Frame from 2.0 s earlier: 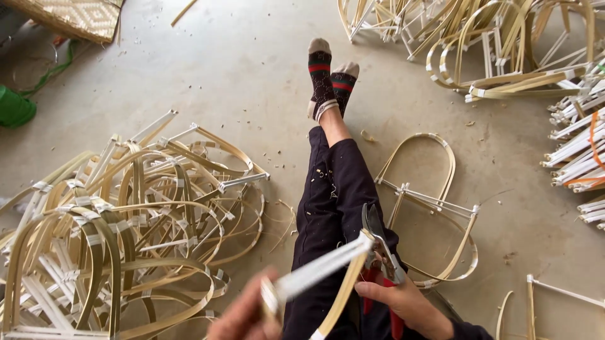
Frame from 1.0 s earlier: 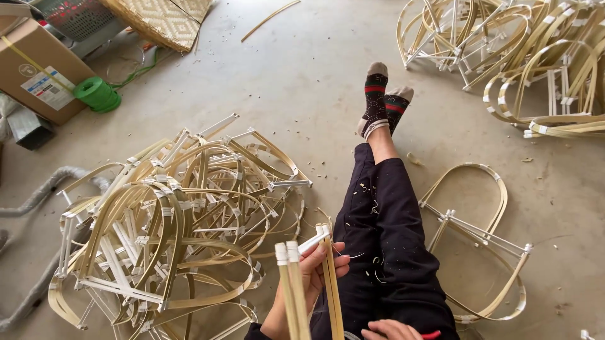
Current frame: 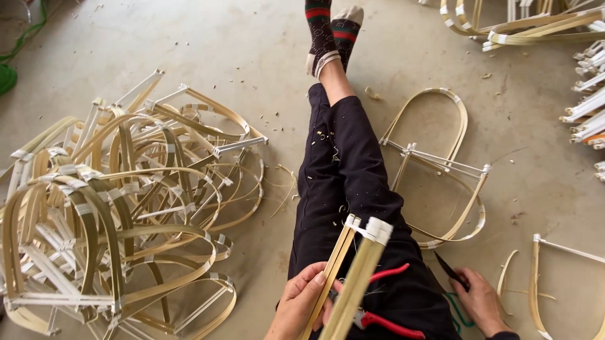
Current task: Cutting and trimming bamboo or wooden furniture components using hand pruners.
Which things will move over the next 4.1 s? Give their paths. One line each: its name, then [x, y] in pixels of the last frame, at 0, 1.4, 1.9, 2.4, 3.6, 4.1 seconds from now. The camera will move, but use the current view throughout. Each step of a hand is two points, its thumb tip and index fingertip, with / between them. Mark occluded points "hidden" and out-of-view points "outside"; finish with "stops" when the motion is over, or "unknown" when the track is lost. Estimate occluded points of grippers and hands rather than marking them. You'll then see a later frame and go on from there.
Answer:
dark-bladed knife: [456, 276] [375, 326] [380, 323] outside [370, 335] [367, 330]
D-shaped bamboo frame with white crossbar: [348, 283] [359, 326] [363, 329] [369, 328] [363, 336] [358, 333]
left hand: [320, 273]/[334, 265] [320, 339]/[336, 339] outside outside outside outside
right hand: [454, 280]/[461, 271] [381, 332]/[370, 304] [384, 332]/[374, 307] outside/[377, 312] [377, 339]/[364, 315] outside/[365, 317]

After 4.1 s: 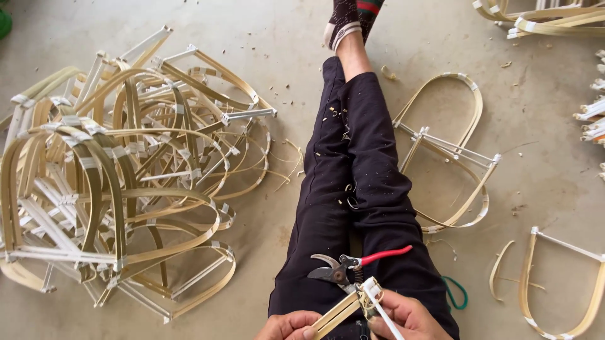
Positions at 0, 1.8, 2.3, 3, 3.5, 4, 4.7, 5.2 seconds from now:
red-handled pruning shears: [352, 269] [352, 269] hidden hidden hidden [356, 269] [363, 256] [364, 222]
dark-bladed knife: [365, 312] [479, 261] stops
D-shaped bamboo frame with white crossbar: [357, 314] hidden hidden hidden [32, 171] stops
D-shaped bamboo frame with white crossbar: [448, 181] [437, 187] [579, 134] [350, 172] [363, 190] [306, 216] [289, 246] [318, 238]
D-shaped bamboo frame with white crossbar: hidden hidden [514, 148] [409, 133] stops
D-shaped bamboo frame with white crossbar: hidden hidden [522, 148] [416, 126] stops
right hand: [374, 326]/[363, 299] [483, 205]/[495, 201] [527, 185]/[515, 174] [357, 231]/[351, 230] [395, 223]/[390, 213] [373, 267]/[364, 255] [379, 263]/[368, 232] [369, 227]/[362, 212]

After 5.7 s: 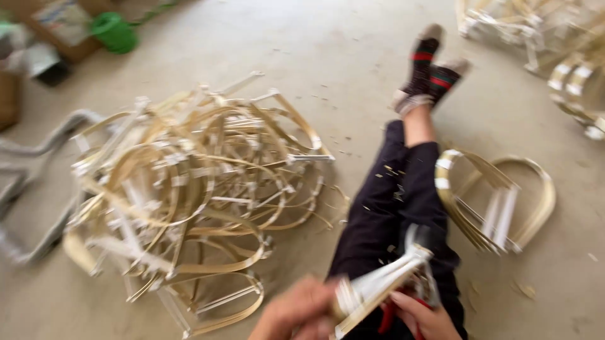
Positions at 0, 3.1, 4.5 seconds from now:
red-handled pruning shears: [419, 279] hidden [373, 302]
D-shaped bamboo frame with white crossbar: [378, 293] hidden [148, 148]
D-shaped bamboo frame with white crossbar: [471, 201] [405, 213] [323, 268]
left hand: [334, 285]/[336, 249] [395, 219]/[403, 202] [356, 236]/[361, 219]
right hand: [397, 296]/[394, 270] [469, 273]/[467, 260] [389, 306]/[389, 292]

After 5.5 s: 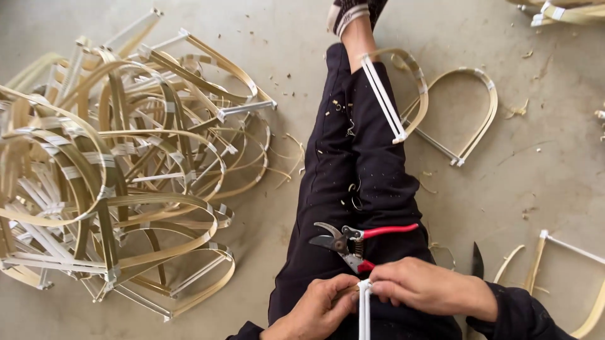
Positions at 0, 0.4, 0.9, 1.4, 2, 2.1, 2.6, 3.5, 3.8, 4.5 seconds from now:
red-handled pruning shears: [354, 243] [354, 243] [355, 249] [371, 255] [370, 268] [370, 267] [397, 226] [409, 232] [395, 238] [379, 270]
D-shaped bamboo frame with white crossbar: [363, 312] [357, 320] [327, 296] [323, 290] [333, 296] [331, 297] [282, 213] [349, 275] [356, 279] [334, 283]
left hand: [355, 294]/[362, 289] [360, 306]/[363, 305] [328, 272]/[337, 255] [318, 260]/[326, 246] [334, 267]/[345, 253] [334, 267]/[345, 253] [248, 228]/[235, 193] [341, 238]/[354, 227] [344, 243]/[355, 232] [336, 256]/[350, 244]
right hand: [375, 284]/[371, 285] [371, 306]/[380, 323] [358, 279]/[352, 229] [381, 272]/[371, 232] [377, 282]/[366, 241] [372, 274]/[366, 242] [374, 252]/[365, 225] [397, 241]/[415, 208] [407, 240]/[417, 211] [379, 282]/[372, 239]

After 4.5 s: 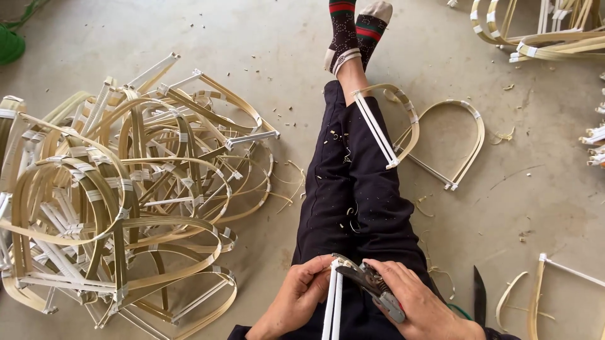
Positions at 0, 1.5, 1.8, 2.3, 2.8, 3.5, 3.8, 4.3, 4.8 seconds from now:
red-handled pruning shears: [376, 288] [370, 270] [355, 258] [339, 272] [339, 272] [339, 272] [339, 272] [339, 272] [350, 266]
D-shaped bamboo frame with white crossbar: [333, 302] [329, 303] [228, 267] [60, 228] stops
D-shaped bamboo frame with white crossbar: [389, 124] [389, 124] [389, 124] [382, 132] [303, 262] [330, 300] outside outside [318, 323]
left hand: [334, 274]/[346, 263] [334, 271]/[347, 262] [219, 235]/[217, 219] [129, 276]/[113, 270] [278, 221]/[256, 189] [325, 267]/[337, 266] [364, 323]/[373, 325] outside [328, 289]/[341, 271]
right hand: [377, 301]/[368, 258] [372, 270]/[370, 256] [350, 280]/[355, 222] [381, 176]/[389, 161] [381, 316]/[365, 312] [355, 272]/[351, 249] [379, 319]/[390, 324] outside [367, 279]/[362, 264]

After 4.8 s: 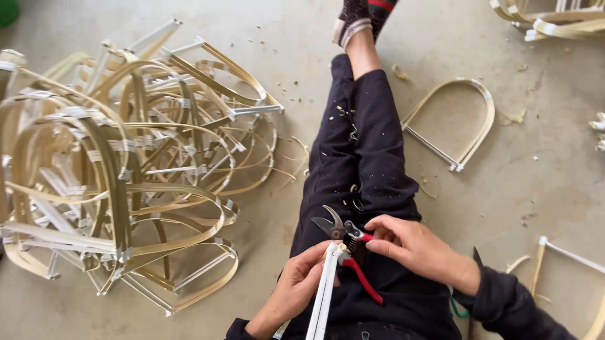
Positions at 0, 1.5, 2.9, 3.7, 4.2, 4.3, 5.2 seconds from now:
D-shaped bamboo frame with white crossbar: [320, 295] [355, 305] [334, 294] [349, 307] [352, 305] [354, 304] [366, 292]
left hand: [330, 262]/[343, 245] [351, 276]/[360, 268] [348, 251]/[359, 241] [352, 269]/[363, 267] [355, 266]/[366, 264] [353, 263]/[365, 260] [358, 249]/[371, 243]
right hand: [369, 254]/[364, 239] [372, 269]/[362, 245] [374, 267]/[375, 261] [388, 287]/[389, 278] [384, 290]/[381, 281] [383, 281]/[377, 273] [381, 258]/[377, 251]

